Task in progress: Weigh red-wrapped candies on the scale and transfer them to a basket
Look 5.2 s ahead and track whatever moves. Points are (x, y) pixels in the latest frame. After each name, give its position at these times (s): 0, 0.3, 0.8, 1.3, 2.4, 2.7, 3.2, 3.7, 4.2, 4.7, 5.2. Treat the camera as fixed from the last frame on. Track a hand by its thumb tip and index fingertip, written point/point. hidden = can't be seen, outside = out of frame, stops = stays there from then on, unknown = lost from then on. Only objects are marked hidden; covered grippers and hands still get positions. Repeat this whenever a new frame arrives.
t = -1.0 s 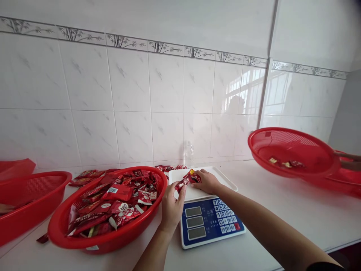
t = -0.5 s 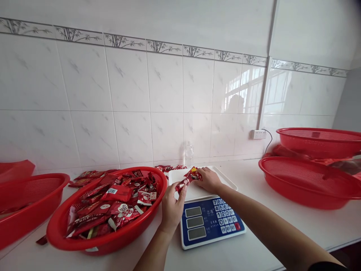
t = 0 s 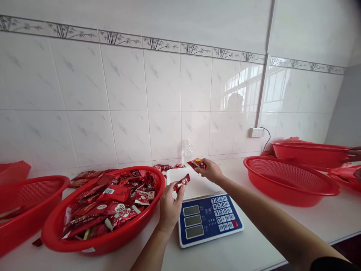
bunch of red and yellow candy packets: (196, 163) (220, 154) (258, 170) (266, 186) stops
dark red wrapped candy: (182, 182) (182, 181) (183, 182) (187, 190) (204, 182) (204, 182) (204, 182) (204, 182) (204, 182) (204, 182) hidden
handful of red-wrapped candies: hidden hidden hidden hidden hidden hidden (158, 180) (163, 162) (195, 183) (201, 186) (201, 186)
left hand: (183, 187)/(182, 184) (184, 186)/(182, 183) (185, 187)/(184, 184) (190, 192)/(190, 189) (171, 180)/(173, 169) (162, 192)/(162, 181) (153, 192)/(157, 188) (163, 171)/(164, 166) (201, 184)/(192, 171) (199, 170)/(194, 166) (212, 181)/(205, 182)
right hand: (196, 169)/(201, 167) (219, 158)/(224, 158) (258, 167)/(263, 169) (198, 193)/(191, 182) (226, 182)/(224, 178) (228, 182)/(225, 179) (227, 181)/(224, 178) (226, 181)/(222, 179) stops

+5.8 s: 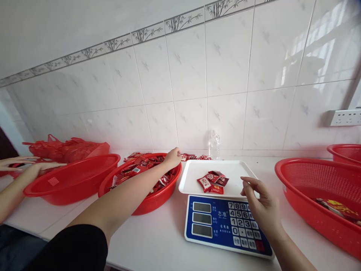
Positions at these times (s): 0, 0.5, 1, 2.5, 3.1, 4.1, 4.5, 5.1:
handful of red-wrapped candies: (213, 182) (213, 182) (213, 182) (213, 182) (213, 182) (215, 179) (218, 181) (221, 180)
orange-red wrapped candy: hidden hidden hidden (191, 178) (198, 173) (267, 179) stops
left hand: (184, 158)/(185, 157) (179, 174)/(178, 173) (171, 169)/(169, 166) (204, 176)/(201, 167) (205, 173)/(205, 163) (221, 189)/(219, 163) (227, 196)/(227, 176) (230, 189)/(227, 179)
right hand: (245, 185)/(241, 180) (245, 184)/(242, 180) (245, 184)/(242, 180) (243, 183)/(239, 179) (239, 186)/(241, 175) (278, 169)/(261, 170) (274, 170)/(257, 171) (273, 170)/(257, 172)

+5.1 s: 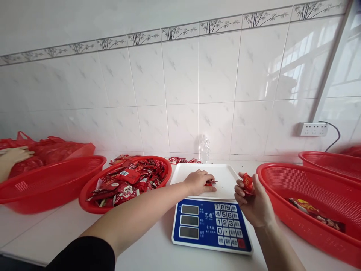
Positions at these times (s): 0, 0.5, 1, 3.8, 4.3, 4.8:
handful of red-wrapped candies: (209, 183) (200, 164) (198, 184) hidden hidden hidden
orange-red wrapped candy: (248, 184) (257, 182) (254, 184) hidden (213, 189) (211, 187)
left hand: (218, 192)/(215, 182) (206, 170)/(203, 168) (211, 194)/(204, 189) (156, 177)/(160, 173) (168, 182)/(165, 182) (158, 177)/(161, 173)
right hand: (254, 174)/(240, 175) (266, 174)/(250, 173) (261, 176)/(247, 175) unknown

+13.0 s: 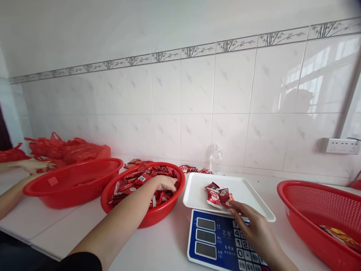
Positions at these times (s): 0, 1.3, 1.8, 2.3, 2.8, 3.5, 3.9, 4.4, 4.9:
orange-red wrapped candy: hidden hidden hidden hidden (182, 164) (205, 197) stops
left hand: (175, 198)/(182, 189) (173, 200)/(180, 186) (179, 195)/(181, 189) (176, 180)/(179, 176) (179, 162)/(179, 154) (214, 183)/(211, 176) (231, 201)/(223, 184) (217, 172)/(219, 171) (189, 193)/(191, 187)
right hand: (232, 211)/(228, 204) (232, 212)/(228, 206) (232, 208)/(226, 202) (236, 202)/(229, 197) (238, 205)/(232, 200) (236, 206)/(231, 201) (236, 205)/(231, 201) (239, 204)/(233, 199) (217, 201)/(218, 185)

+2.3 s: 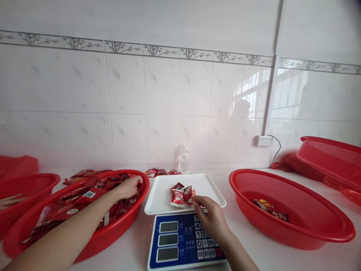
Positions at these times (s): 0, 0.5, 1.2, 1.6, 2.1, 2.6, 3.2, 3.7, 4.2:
handful of red-wrapped candies: (181, 194) (181, 194) (181, 194) (185, 195) (184, 196) (179, 196) (175, 196) (176, 192) (208, 168)
orange-red wrapped candy: hidden (144, 173) (168, 205) stops
left hand: (138, 192)/(143, 186) (142, 171)/(143, 161) (178, 187)/(177, 180) (193, 202)/(188, 187) (179, 176)/(183, 174) (150, 204)/(154, 196) (152, 205)/(157, 196) (149, 205)/(153, 195) (148, 204)/(154, 195)
right hand: (196, 202)/(191, 198) (198, 204)/(194, 201) (197, 206)/(193, 202) (197, 205)/(193, 202) (199, 203)/(195, 200) (180, 205)/(182, 188) (169, 202)/(171, 191) (172, 191)/(178, 192) (203, 168)/(208, 171)

